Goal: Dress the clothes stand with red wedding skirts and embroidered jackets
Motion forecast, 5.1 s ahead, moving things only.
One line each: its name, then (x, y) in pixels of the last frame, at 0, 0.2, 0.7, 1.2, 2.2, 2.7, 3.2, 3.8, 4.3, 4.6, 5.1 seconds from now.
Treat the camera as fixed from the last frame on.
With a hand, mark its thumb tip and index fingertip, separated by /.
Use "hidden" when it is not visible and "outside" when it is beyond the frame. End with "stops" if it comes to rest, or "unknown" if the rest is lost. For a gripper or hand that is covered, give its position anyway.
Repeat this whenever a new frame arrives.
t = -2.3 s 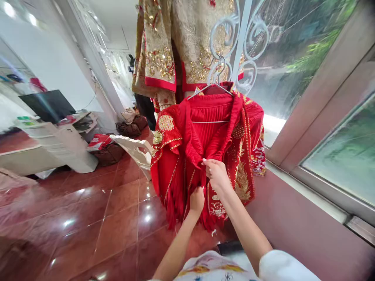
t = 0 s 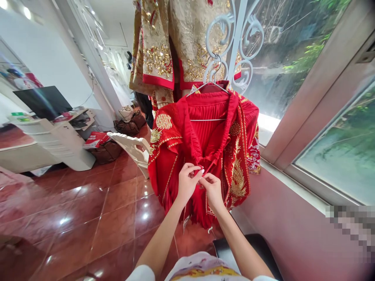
left hand: (203, 171)/(202, 170) (201, 168)/(202, 167) (197, 169)/(195, 167) (198, 170)/(192, 163) (152, 182)/(155, 174) (146, 145)/(138, 152) (101, 111)/(98, 118) (170, 105)/(160, 107) (192, 102)/(196, 121) (191, 92)/(194, 107) (178, 94)/(186, 99)
right hand: (199, 177)/(201, 182) (199, 177)/(201, 181) (197, 178)/(199, 182) (195, 177)/(197, 182) (201, 173)/(207, 180) (239, 148)/(234, 150) (265, 108)/(261, 113) (236, 96)/(231, 100) (222, 116)/(222, 117) (230, 117)/(224, 120) (225, 117)/(227, 123)

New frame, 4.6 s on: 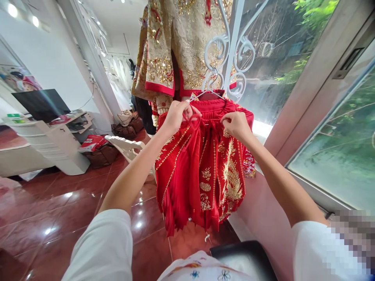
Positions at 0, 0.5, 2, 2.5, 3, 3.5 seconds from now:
left hand: (190, 100)/(193, 113) (179, 101)/(186, 105) (194, 121)/(193, 123) (219, 123)/(216, 117) (229, 123)/(217, 122) (217, 116)/(214, 117)
right hand: (226, 122)/(220, 125) (221, 122)/(223, 128) (223, 120)/(221, 121) (238, 128)/(243, 132) (255, 105)/(259, 107) unknown

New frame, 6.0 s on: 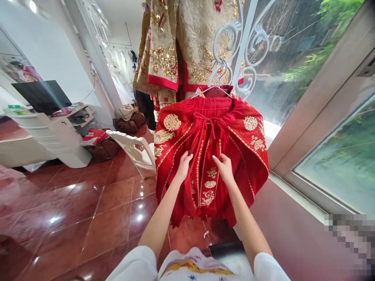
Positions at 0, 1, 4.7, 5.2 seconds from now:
red-lined embroidered jacket: hidden hidden (246, 223) (246, 231)
left hand: (193, 156)/(193, 151) (184, 161)/(187, 160) (221, 233)/(221, 194) (229, 237)/(229, 209)
right hand: (213, 159)/(214, 160) (217, 158)/(220, 159) (273, 234)/(290, 236) (249, 165)/(251, 169)

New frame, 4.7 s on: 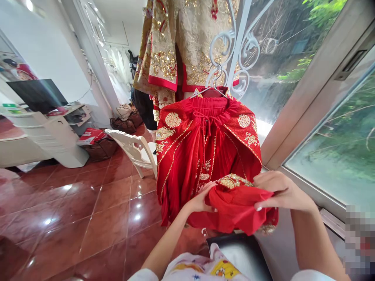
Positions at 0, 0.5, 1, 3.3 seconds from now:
red-lined embroidered jacket: (237, 205) (238, 212) (244, 187) (86, 143)
left hand: (216, 216)/(216, 184) (223, 221)/(224, 199) (188, 184)/(191, 183) outside
right hand: (256, 205)/(269, 207) (238, 153)/(241, 156) (250, 156)/(246, 147) unknown

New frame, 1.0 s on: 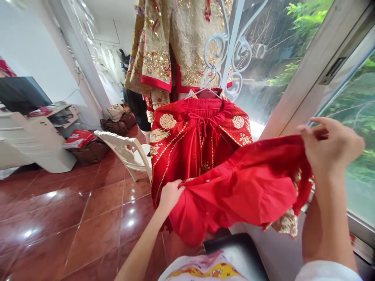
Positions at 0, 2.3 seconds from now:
red-lined embroidered jacket: (240, 187) (73, 145)
left hand: (184, 186)/(187, 185) outside

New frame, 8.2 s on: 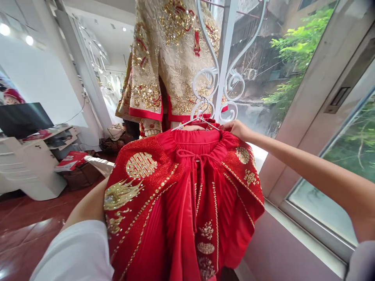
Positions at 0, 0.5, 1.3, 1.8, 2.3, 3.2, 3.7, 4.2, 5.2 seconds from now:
red pleated drawstring skirt with gold embroidery: (190, 201) (190, 201) (190, 201) (190, 201) (190, 201) (195, 206) (192, 219) (192, 213) (191, 204)
red-lined embroidered jacket: (216, 127) (182, 116) (178, 134) (172, 137) (229, 129) (250, 144) (251, 150) (282, 212) (267, 142)
right hand: (222, 135)/(225, 136) (234, 109)/(238, 97) (244, 134)/(246, 130) (253, 132)/(254, 138) (258, 126)/(267, 136) (268, 172)/(263, 166) unknown

